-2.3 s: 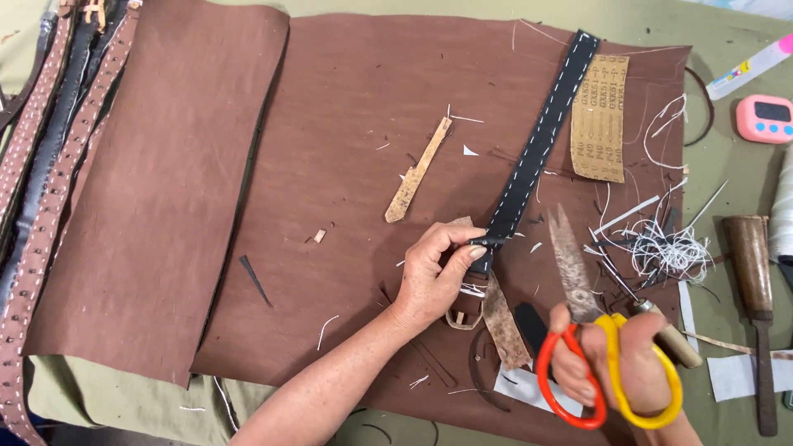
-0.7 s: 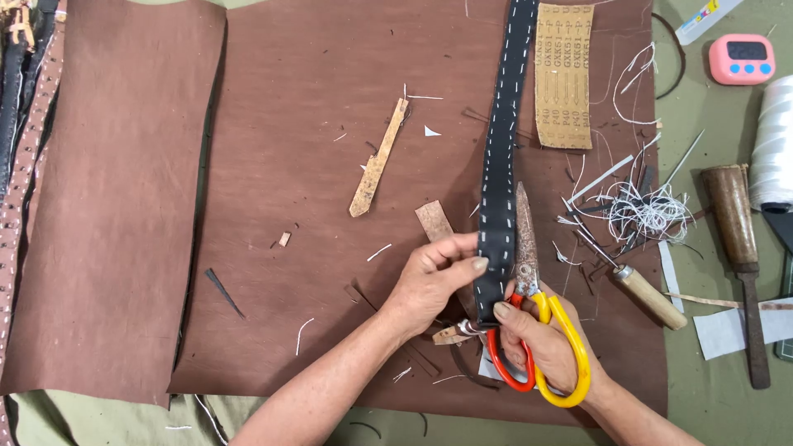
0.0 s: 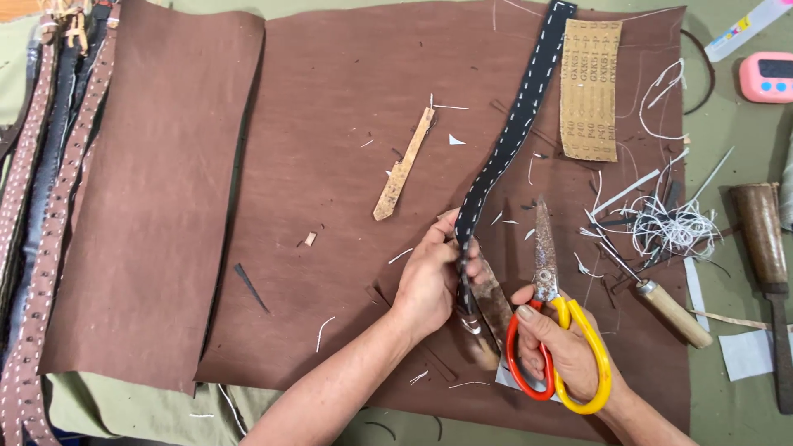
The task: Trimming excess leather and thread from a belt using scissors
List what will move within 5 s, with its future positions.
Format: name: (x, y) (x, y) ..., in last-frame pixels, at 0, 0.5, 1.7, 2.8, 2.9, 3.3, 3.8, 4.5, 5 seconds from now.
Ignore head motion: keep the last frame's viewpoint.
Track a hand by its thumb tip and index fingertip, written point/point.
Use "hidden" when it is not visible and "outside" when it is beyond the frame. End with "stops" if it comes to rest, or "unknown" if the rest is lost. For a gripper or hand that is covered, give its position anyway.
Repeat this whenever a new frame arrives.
scissors with red and yellow handles: (546, 297) (547, 297) (536, 331) (524, 334) (525, 334) (535, 335) (529, 339) (525, 334) (525, 335)
black stitched belt with buckle: (478, 192) (463, 185) (463, 192) (470, 195) (470, 195) (480, 197) (490, 200) (467, 194) (478, 198)
left hand: (462, 259)/(470, 211) (455, 251)/(502, 233) (457, 235)/(444, 247) (460, 242)/(470, 239) (460, 241)/(471, 240) (461, 245)/(465, 246) (463, 251)/(465, 246) (455, 241)/(462, 238) (465, 246)/(469, 248)
right hand: (521, 310)/(514, 301) (521, 309)/(513, 301) (539, 350)/(503, 347) (545, 346)/(494, 348) (543, 345)/(496, 348) (544, 353)/(515, 354) (543, 339)/(506, 361) (550, 335)/(500, 350) (528, 337)/(505, 358)

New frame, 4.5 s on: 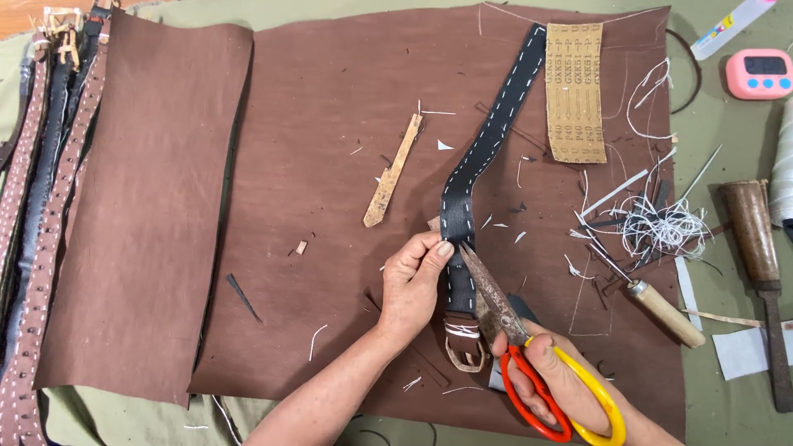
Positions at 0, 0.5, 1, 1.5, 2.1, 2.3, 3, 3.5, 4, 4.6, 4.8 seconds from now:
left hand: (447, 246)/(454, 243) (456, 251)/(460, 252) (449, 246)/(459, 251) (448, 252)/(445, 245) (453, 248)/(457, 253) (449, 249)/(456, 250) (449, 256)/(443, 224) (456, 262)/(454, 220) (439, 250)/(452, 236) (441, 249)/(451, 234) (435, 252)/(454, 237)
right hand: (542, 338)/(495, 353) (521, 340)/(501, 362) (522, 345)/(498, 361) (525, 344)/(497, 357) (495, 344)/(499, 359) (491, 345)/(491, 361) (501, 349)/(509, 361) (503, 351)/(511, 362) (506, 350)/(502, 361) (514, 354)/(507, 357) (509, 358)/(504, 355)

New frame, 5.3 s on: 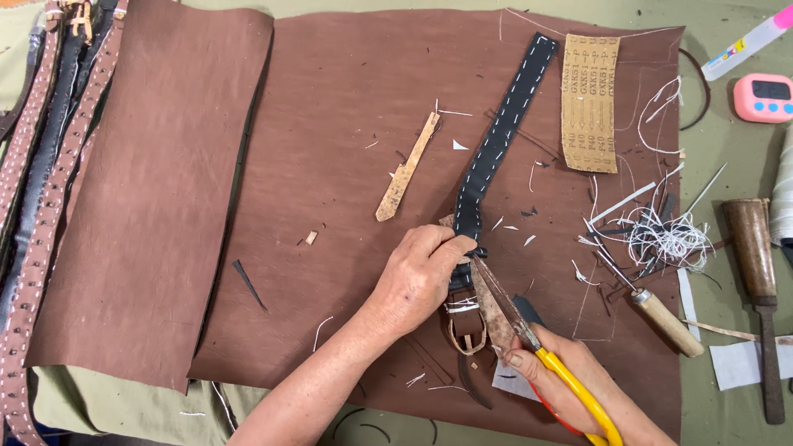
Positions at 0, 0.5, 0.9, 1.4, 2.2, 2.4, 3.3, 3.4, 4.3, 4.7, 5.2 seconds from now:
left hand: (445, 250)/(471, 241) (464, 252)/(473, 240) (462, 248)/(471, 239) (467, 249)/(473, 240) (458, 242)/(467, 232) (459, 244)/(469, 233) (442, 243)/(471, 245) (442, 246)/(472, 249) (462, 261)/(475, 260) stops
right hand: (511, 352)/(520, 363) (512, 351)/(515, 362) (513, 356)/(509, 359) (509, 350)/(514, 364) (545, 376)/(508, 353) (542, 369)/(500, 340) (529, 378)/(519, 361) (510, 380)/(518, 361) (501, 386)/(524, 318) (528, 357)/(539, 340) (519, 356)/(546, 349)

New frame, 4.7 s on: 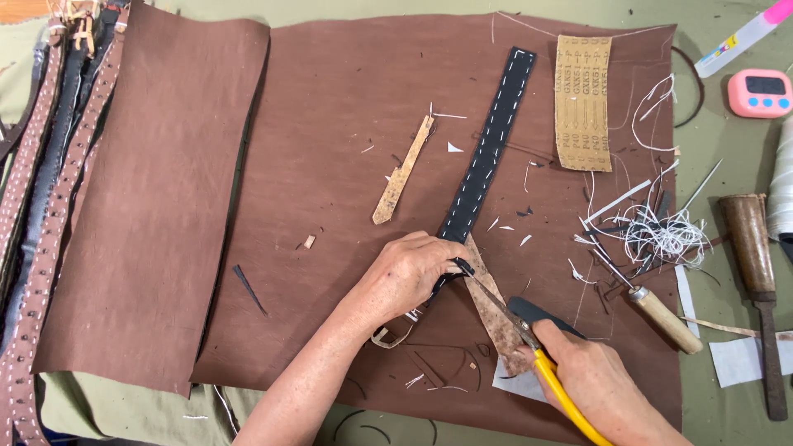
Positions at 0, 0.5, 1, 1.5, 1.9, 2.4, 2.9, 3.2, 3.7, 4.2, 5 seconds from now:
scissors with red and yellow handles: (535, 347) (541, 340) (534, 341) (552, 338) (547, 343) (536, 346) (535, 343) (535, 346) (532, 353) (538, 346) (541, 345)
black stitched belt with buckle: (467, 204) (470, 207) (466, 206) (483, 207) (473, 207) (469, 207) (467, 204) (453, 201) (463, 204) (468, 207) (476, 213)
left hand: (452, 260)/(471, 260) (456, 261)/(468, 258) (451, 255)/(467, 250) (461, 257)/(472, 252) (456, 251)/(465, 242) (455, 249)/(466, 241) (454, 250)/(466, 240) (444, 247)/(467, 245) (454, 256)/(472, 254) (450, 255)/(470, 260) (458, 267)/(471, 264)
right hand: (528, 356)/(539, 339) (519, 355)/(547, 348) (510, 363)/(546, 352) (528, 348)/(534, 353) (579, 369)/(519, 358) (567, 364)/(509, 363) (585, 351)/(519, 371) (570, 355)/(513, 368) (547, 357)/(513, 382) (527, 364)/(531, 379) (554, 352)/(529, 377)

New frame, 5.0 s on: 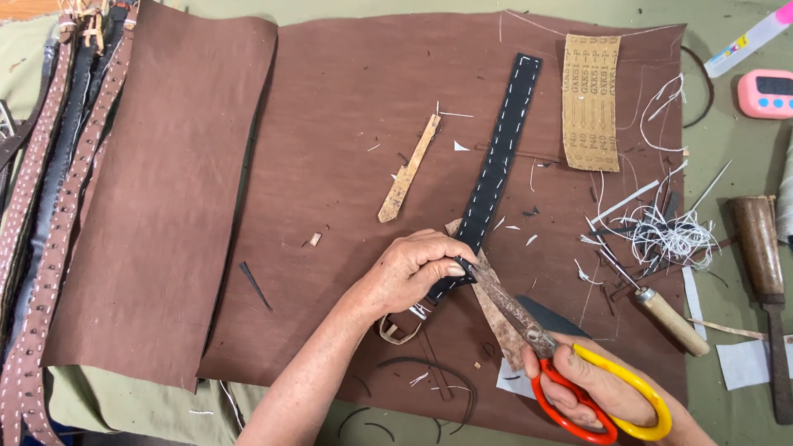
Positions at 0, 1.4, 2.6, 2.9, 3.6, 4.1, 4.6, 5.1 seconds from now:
scissors with red and yellow handles: (544, 343) (540, 345) (531, 349) (527, 350) (541, 353) stops
black stitched belt with buckle: (480, 211) (475, 214) (485, 215) (485, 220) (493, 232) (494, 244) (485, 242) (485, 239)
left hand: (461, 265)/(475, 262) (456, 269)/(468, 265) (458, 268)/(471, 263) (456, 268)/(469, 263) (459, 277)/(473, 270) (458, 284)/(475, 276) stops
right hand: (557, 350)/(532, 376) (568, 337)/(531, 385) (546, 354)/(521, 383) (552, 357)/(516, 381) (601, 348)/(534, 390) (610, 350)/(536, 390) (600, 355)/(533, 396) (606, 347)/(533, 391)

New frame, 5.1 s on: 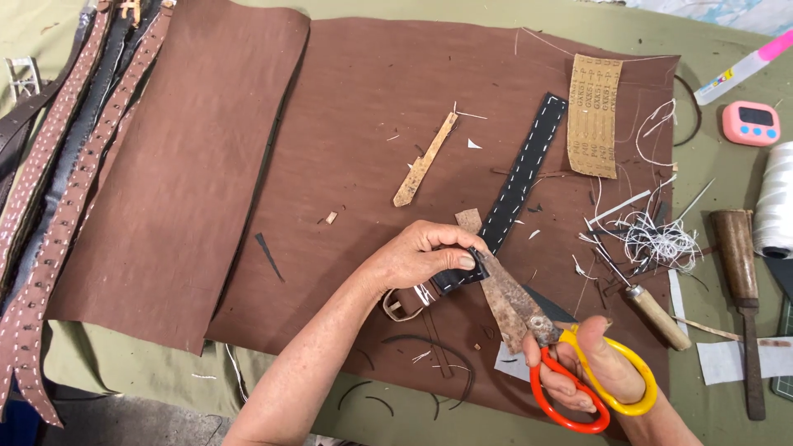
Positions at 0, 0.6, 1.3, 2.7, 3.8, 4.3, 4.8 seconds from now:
left hand: (470, 261)/(485, 252) (470, 252)/(485, 246) (469, 257)/(483, 255) (470, 261)/(485, 259) stops
right hand: (606, 321)/(534, 367) (625, 332)/(532, 375) (604, 323)/(533, 376) (607, 335)/(523, 378) (598, 314)/(535, 378) (592, 322)/(535, 379) (582, 336)/(530, 379)

